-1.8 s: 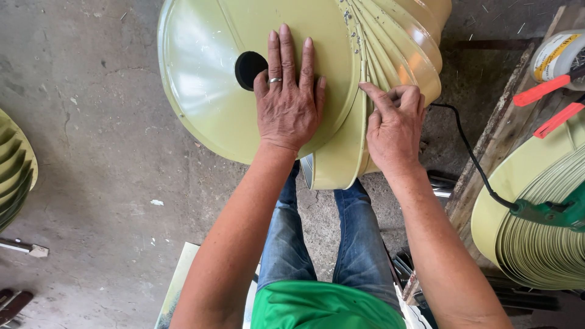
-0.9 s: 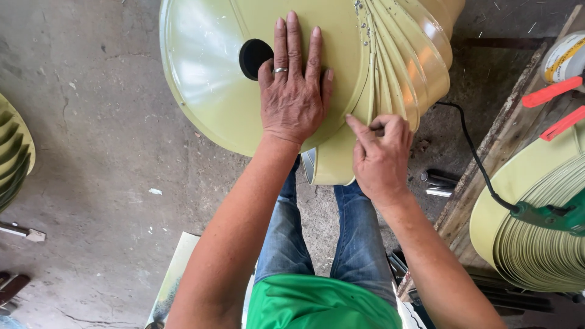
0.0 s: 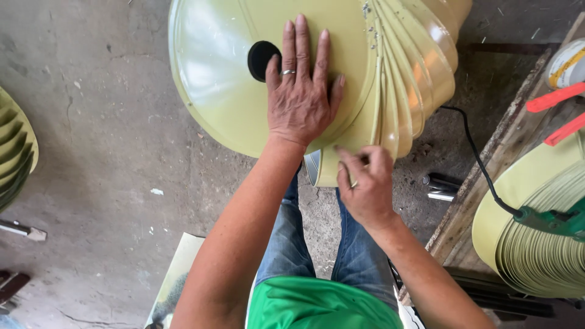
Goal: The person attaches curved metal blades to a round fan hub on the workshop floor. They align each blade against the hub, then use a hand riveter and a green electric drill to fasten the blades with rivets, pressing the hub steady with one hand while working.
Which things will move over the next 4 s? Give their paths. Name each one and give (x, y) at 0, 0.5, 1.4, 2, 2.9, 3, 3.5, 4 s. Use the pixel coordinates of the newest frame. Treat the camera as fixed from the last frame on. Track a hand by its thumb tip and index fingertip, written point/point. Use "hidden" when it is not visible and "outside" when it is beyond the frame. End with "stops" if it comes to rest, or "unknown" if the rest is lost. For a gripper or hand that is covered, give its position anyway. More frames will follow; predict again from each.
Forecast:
curved pale green metal blade: (336, 160) (354, 146) (350, 150) (351, 145) (356, 139) (355, 139) (355, 143) (365, 143)
left hand: (338, 72)/(322, 26) (363, 86)/(327, 23) (362, 102)/(360, 14) (352, 115)/(360, 0) (353, 103)/outside (353, 106)/outside (359, 111)/outside (364, 118)/(356, 1)
right hand: (342, 165)/(341, 147) (401, 101)/(429, 95) (369, 119)/(422, 87) (366, 120)/(418, 85) (370, 109)/(413, 72) (369, 111)/(413, 77) (364, 121)/(410, 84) (370, 115)/(431, 70)

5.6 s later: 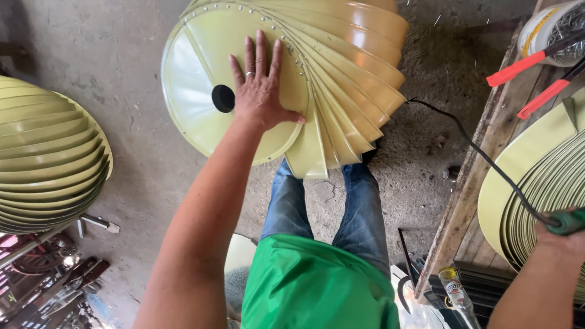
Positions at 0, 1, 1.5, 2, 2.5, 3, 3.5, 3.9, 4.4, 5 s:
green electric drill: hidden (317, 134) (321, 131) (321, 124) (338, 110) (340, 109) (329, 113) (317, 112) (319, 109) (294, 90)
left hand: (302, 125)/(275, 37) (308, 126)/(270, 43) (310, 126)/(275, 43) (306, 125)/(308, 61) (306, 112)/(249, 39) (302, 115)/(245, 40) (298, 119)/(243, 46) (299, 117)/(246, 48) (300, 116)/(249, 47) (300, 111)/(250, 43)

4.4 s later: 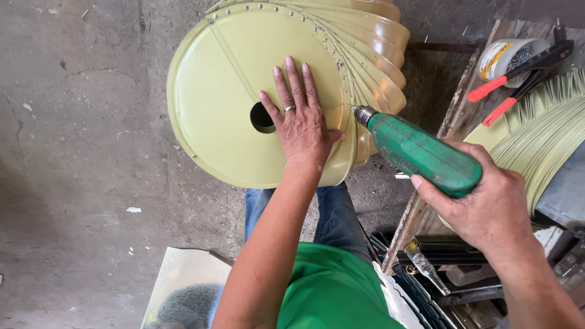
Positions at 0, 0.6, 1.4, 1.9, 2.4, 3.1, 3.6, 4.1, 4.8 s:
green electric drill: (422, 153) (409, 137) (399, 134) (402, 134) (401, 132) (403, 127) (401, 123) (482, 159) (508, 171)
left hand: (343, 139)/(302, 65) (343, 134)/(304, 61) (342, 131)/(304, 58) (343, 130)/(305, 58) (345, 131)/(306, 59) (345, 131)/(305, 58) (345, 129)/(308, 56) (351, 131)/(312, 55) (331, 133)/(284, 48)
right hand: (416, 181)/(445, 145) (404, 170)/(432, 124) (399, 168)/(424, 119) (402, 167)/(427, 118) (402, 164)/(428, 115) (403, 159)/(426, 113) (401, 152)/(422, 107) (476, 197)/(507, 149) (522, 183)/(504, 167)

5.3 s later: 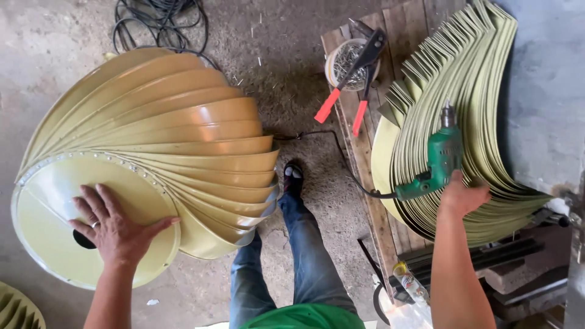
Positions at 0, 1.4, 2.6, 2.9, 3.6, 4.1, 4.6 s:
hand riveter with red grips: (358, 71) (223, 205) (213, 218) (207, 214) (206, 213) (209, 220) (209, 213)
left hand: (175, 222)/(91, 186) (178, 237)/(98, 204) (157, 229)/(105, 200) (158, 227)/(105, 197) (157, 226)/(102, 197) (158, 226)/(102, 198) (146, 222)/(104, 195)
right hand: (455, 169)/(474, 177) (212, 227)/(218, 199) (198, 240)/(218, 220) (202, 239)/(220, 224) (204, 238)/(219, 224) (201, 246)/(219, 232) (199, 234)/(218, 227)

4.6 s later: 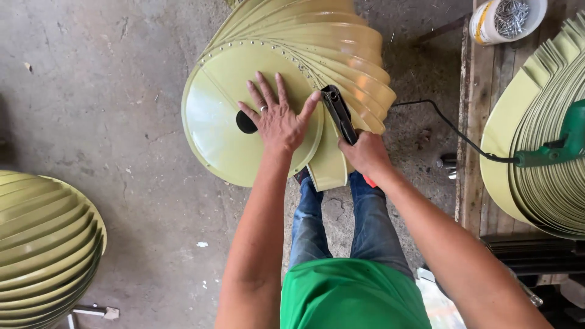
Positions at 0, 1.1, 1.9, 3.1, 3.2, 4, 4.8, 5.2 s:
hand riveter with red grips: (346, 126) (342, 125) (341, 121) (440, 216) (452, 211) (484, 130) (471, 111) (486, 136)
small silver rivet: hidden hidden hidden hidden hidden hidden (520, 33) (518, 67)
left hand: (320, 99)/(273, 75) (315, 101)/(278, 78) (314, 108)/(271, 83) (299, 25)/(283, 14) (307, 24)/(294, 4) (484, 155)/(458, 158) (474, 136)/(456, 141) (486, 162)/(461, 159)
right hand: (338, 141)/(350, 143) (340, 140)/(353, 133) (345, 135)/(351, 108) (442, 218)/(448, 222) (454, 212)/(460, 218) (509, 96)/(507, 98) (519, 35)/(519, 34) (485, 115)/(479, 116)

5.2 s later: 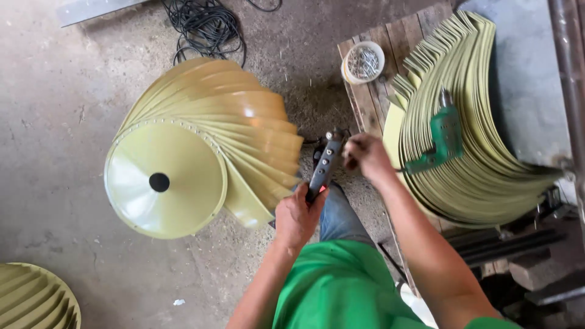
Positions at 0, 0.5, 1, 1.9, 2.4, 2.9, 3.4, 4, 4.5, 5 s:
hand riveter with red grips: (324, 169) (267, 312) outside outside outside (276, 285) (385, 70) (408, 56) stops
curved pale green metal blade: hidden hidden hidden hidden hidden hidden (466, 82) (466, 82) (466, 82) (508, 199)
small silver rivet: (360, 101) (332, 163) (283, 273) (272, 259) (266, 192) (274, 156) hidden hidden hidden hidden
left hand: (326, 191)/(311, 191) (273, 264)/(261, 262) (263, 279)/(252, 280) (262, 293)/(251, 286) (261, 300)/(249, 291) (290, 230)/(284, 226) (327, 225)/(317, 211) (323, 234)/(312, 223) (298, 254)/(288, 240) (297, 262)/(286, 249)
right hand: (346, 145)/(343, 146) (311, 241)/(310, 237) (290, 273)/(287, 264) (277, 265)/(273, 256) (273, 234)/(275, 220) (301, 218)/(296, 209) (358, 85)/(372, 101) (367, 177)/(374, 181) (462, 194)/(453, 196) (463, 218)/(459, 216)

